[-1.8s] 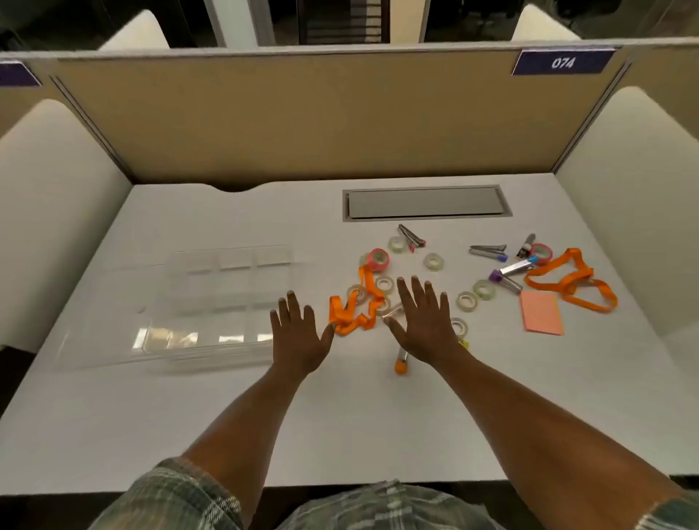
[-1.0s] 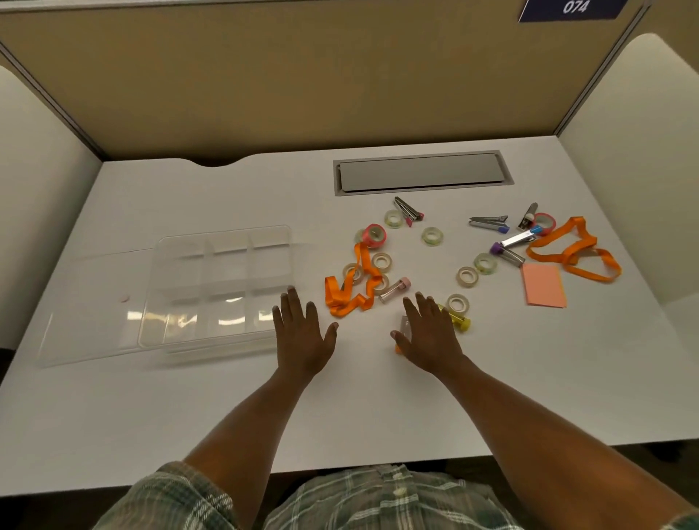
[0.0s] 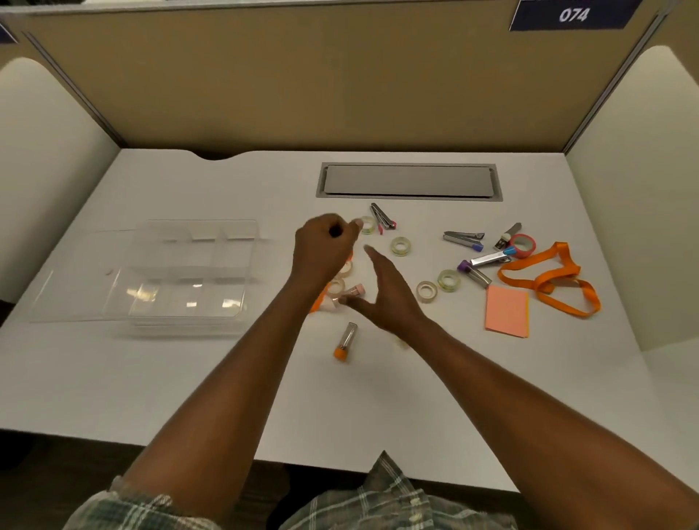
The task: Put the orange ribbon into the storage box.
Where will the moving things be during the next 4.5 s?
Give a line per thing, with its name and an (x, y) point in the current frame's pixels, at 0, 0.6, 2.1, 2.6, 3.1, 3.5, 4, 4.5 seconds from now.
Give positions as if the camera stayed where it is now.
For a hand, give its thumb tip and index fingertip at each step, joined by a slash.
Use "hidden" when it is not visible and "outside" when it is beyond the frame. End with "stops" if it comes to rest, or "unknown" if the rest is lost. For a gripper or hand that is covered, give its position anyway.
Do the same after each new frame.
orange ribbon lanyard: (323, 295) (384, 236) (423, 272) (397, 239) (267, 199) (179, 193) (209, 202) (228, 247)
orange ribbon lanyard: (552, 280) (552, 280) (536, 264) (506, 197) (329, 205) (223, 200) (217, 220) (227, 229)
left hand: (355, 220)/(349, 243) (335, 189)/(341, 211) (455, 254)/(440, 269) (425, 225)/(416, 239) (298, 182)/(289, 212) (177, 156)/(197, 194) (213, 212)/(222, 218) (222, 234)/(223, 233)
right hand: (341, 299)/(364, 251) (398, 228)/(391, 236) (554, 274)/(553, 273) (530, 165)/(519, 172) (321, 163)/(323, 177) (227, 166)/(224, 187) (219, 199)/(211, 210) (228, 212)/(230, 218)

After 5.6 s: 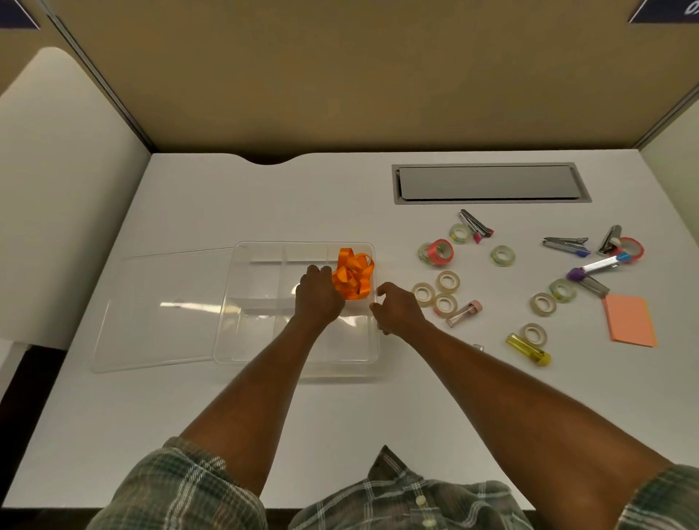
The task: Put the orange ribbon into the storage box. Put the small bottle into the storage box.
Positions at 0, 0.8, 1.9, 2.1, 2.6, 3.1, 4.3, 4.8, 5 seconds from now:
small bottle with orange cap: (478, 349) (478, 349) (428, 325) (390, 315) (342, 314) hidden (340, 334) stops
small bottle with pink cap: (464, 314) (464, 314) (467, 320) (465, 303) (360, 311) (356, 328) (368, 328) stops
small yellow bottle: (529, 350) (529, 350) (529, 350) (529, 350) (529, 350) (529, 350) (517, 344) (513, 322) (514, 329)
left hand: (336, 290)/(327, 274) (457, 319)/(454, 313) (447, 326)/(424, 322) (401, 301)/(384, 314) (352, 302)/(346, 306) (349, 274)/(360, 295) (526, 328)/(508, 341) (518, 307)/(528, 326) (522, 311)/(526, 314)
right hand: (374, 303)/(378, 293) (532, 314)/(529, 319) (474, 318)/(478, 312) (465, 312)/(463, 291) (359, 311)/(357, 295) (363, 294)/(355, 302) (535, 363)/(528, 341) (535, 326)/(529, 315) (553, 306)/(544, 299)

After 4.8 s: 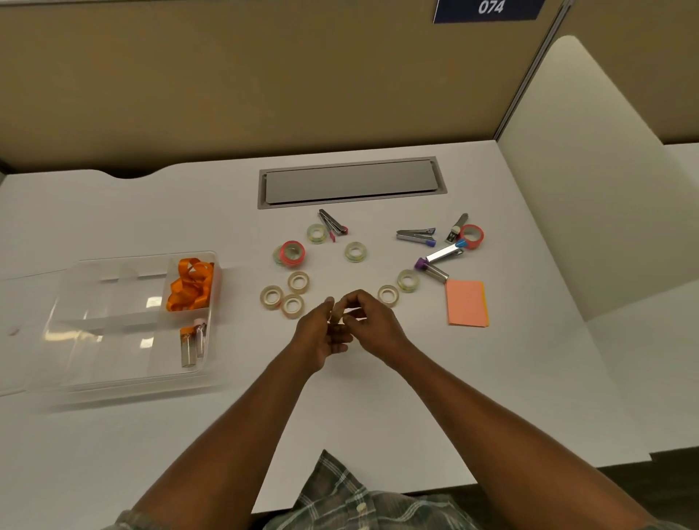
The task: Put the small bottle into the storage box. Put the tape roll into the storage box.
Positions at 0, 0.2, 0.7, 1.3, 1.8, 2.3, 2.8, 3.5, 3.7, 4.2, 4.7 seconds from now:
small yellow bottle: (335, 317) (342, 322) (336, 326) (283, 321) (176, 344) (185, 344) (187, 346) stops
small bottle with purple cap: (431, 270) (431, 270) (423, 267) (321, 274) (186, 326) (189, 328) (194, 329) (199, 330) stops
beige tape roll: (292, 306) (292, 306) (292, 306) (292, 306) (292, 306) (292, 306) (292, 306) (292, 306) (295, 307) (303, 334) (240, 308)
beige tape roll: (374, 327) (374, 327) (374, 327) (374, 327) (374, 327) (374, 327) (374, 327) (372, 327) (372, 327) (371, 327) (300, 308)
left hand: (334, 301)/(347, 319) (340, 305)/(347, 307) (339, 308)/(344, 310) (272, 304)/(285, 304) (154, 296)/(176, 308) (151, 285)/(178, 305) (193, 271)/(217, 295) (322, 321)/(308, 311) (322, 331)/(309, 312) (299, 357)/(298, 335) (218, 300)/(242, 297)
right hand: (346, 318)/(339, 309) (370, 298)/(363, 291) (430, 272)/(423, 257) (304, 265)/(302, 267) (174, 308)/(180, 313) (166, 300)/(177, 313) (209, 286)/(215, 309) (353, 321)/(360, 308) (366, 336)/(369, 310) (368, 337)/(368, 315) (291, 297)/(279, 297)

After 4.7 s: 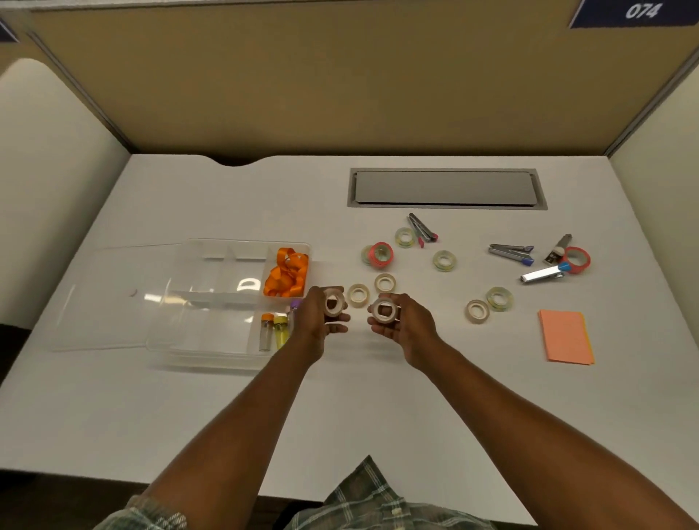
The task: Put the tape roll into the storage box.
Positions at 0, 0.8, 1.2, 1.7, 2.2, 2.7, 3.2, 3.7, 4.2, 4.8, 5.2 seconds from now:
beige tape roll: (333, 303) (238, 271) (243, 266) (249, 261) stops
beige tape roll: (384, 310) (263, 277) (258, 282) (252, 286) (252, 286) (252, 286) hidden hidden hidden hidden hidden
beige tape roll: (358, 295) (358, 295) (358, 295) (335, 293) (360, 311) (343, 296) (245, 274) (248, 283) hidden hidden hidden
beige tape roll: (384, 284) (384, 284) (384, 284) (361, 281) (387, 302) (373, 293) (268, 274) (263, 268) hidden hidden hidden
beige tape roll: (476, 311) (476, 311) (476, 311) (476, 311) (476, 311) (476, 311) (476, 311) (476, 311) (476, 311) (473, 310) (439, 317)
left hand: (319, 293)/(339, 293) (202, 247)/(233, 267) (231, 254)/(246, 268) (321, 291)/(320, 296) (368, 338)/(362, 326) (340, 294)/(332, 285) (230, 278)/(233, 278) (230, 276)/(234, 277) (308, 273)/(309, 279) (416, 313)/(410, 319) (434, 294)/(435, 313)
right hand: (387, 300)/(374, 298) (246, 257)/(249, 262) (268, 261)/(265, 265) (343, 312)/(348, 291) (388, 324)/(377, 310) (364, 295)/(368, 281) (257, 273)/(260, 261) (248, 269)/(249, 258) (331, 285)/(328, 280) (473, 325)/(465, 307) (436, 319)/(446, 305)

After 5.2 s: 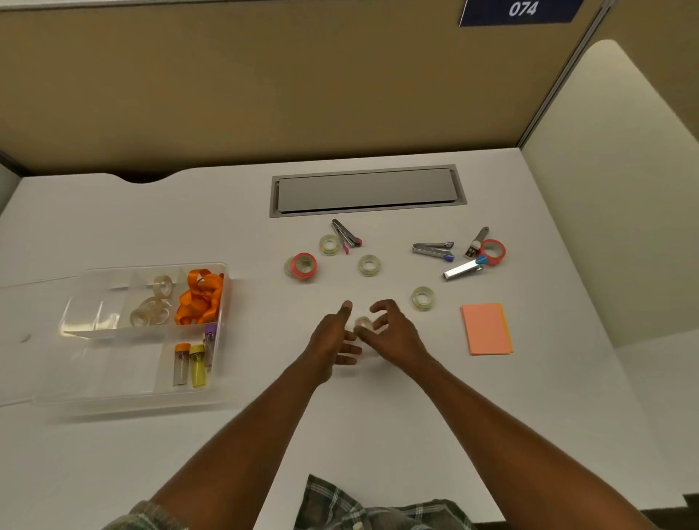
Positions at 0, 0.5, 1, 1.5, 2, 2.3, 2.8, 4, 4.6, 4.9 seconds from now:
beige tape roll: (363, 326) (341, 336) (266, 330) (126, 311) (126, 308) hidden hidden hidden hidden hidden
clear greenish tape roll: (423, 297) (423, 295) (322, 306) (160, 299) (151, 302) (161, 299) (161, 299) (161, 299) (161, 299) hidden
clear greenish tape roll: (293, 267) (293, 267) (293, 267) (293, 267) (293, 267) (293, 267) (293, 267) (300, 286) (253, 280) (151, 288)
clear greenish tape roll: (369, 266) (369, 266) (369, 266) (369, 266) (369, 266) (369, 266) (369, 266) (366, 270) (289, 252) (171, 283)
red tape roll: (304, 266) (304, 266) (304, 266) (304, 266) (304, 266) (304, 266) (300, 267) (331, 287) stops
left hand: (351, 304)/(357, 322) (348, 314)/(355, 330) (261, 317)/(275, 319) (140, 313)/(125, 290) (149, 318)/(120, 270) (144, 302)/(138, 280) (264, 295)/(262, 277) (299, 296)/(300, 290) (232, 278)/(224, 272) (137, 296)/(136, 289)
right hand: (355, 330)/(367, 313) (421, 319)/(417, 290) (319, 299)/(307, 300) (148, 307)/(150, 281) (147, 318)/(141, 277) (163, 299)/(166, 264) (296, 292)/(295, 253) (367, 281)/(369, 261) (286, 253)/(281, 258) (167, 285)/(175, 286)

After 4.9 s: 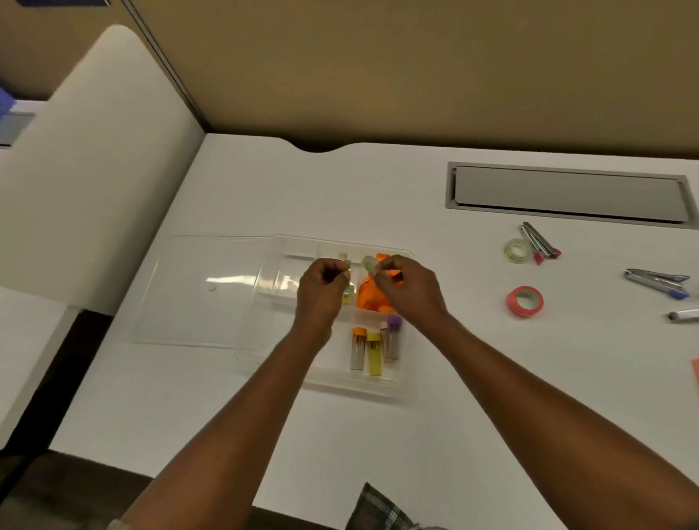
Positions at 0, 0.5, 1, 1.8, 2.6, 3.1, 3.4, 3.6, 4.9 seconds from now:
clear greenish tape roll: (344, 267) (332, 264) stops
clear greenish tape roll: (372, 267) (347, 274) hidden hidden hidden hidden hidden hidden hidden
clear greenish tape roll: (517, 250) (517, 250) (517, 250) (517, 248) (343, 275) (342, 283) stops
red tape roll: (524, 302) (524, 302) (524, 302) (524, 302) (524, 302) (524, 302) (524, 302) (524, 302) (571, 357)
left hand: (346, 276)/(347, 269) (319, 274)/(326, 269) (392, 298)/(388, 280) (473, 349)/(450, 308) unknown
right hand: (375, 270)/(377, 271) (355, 279)/(350, 266) (417, 275)/(425, 257) (521, 271)/(522, 256) (355, 289)/(351, 276) (388, 294)/(389, 267) (467, 323)/(471, 308) (512, 353)/(520, 337) outside

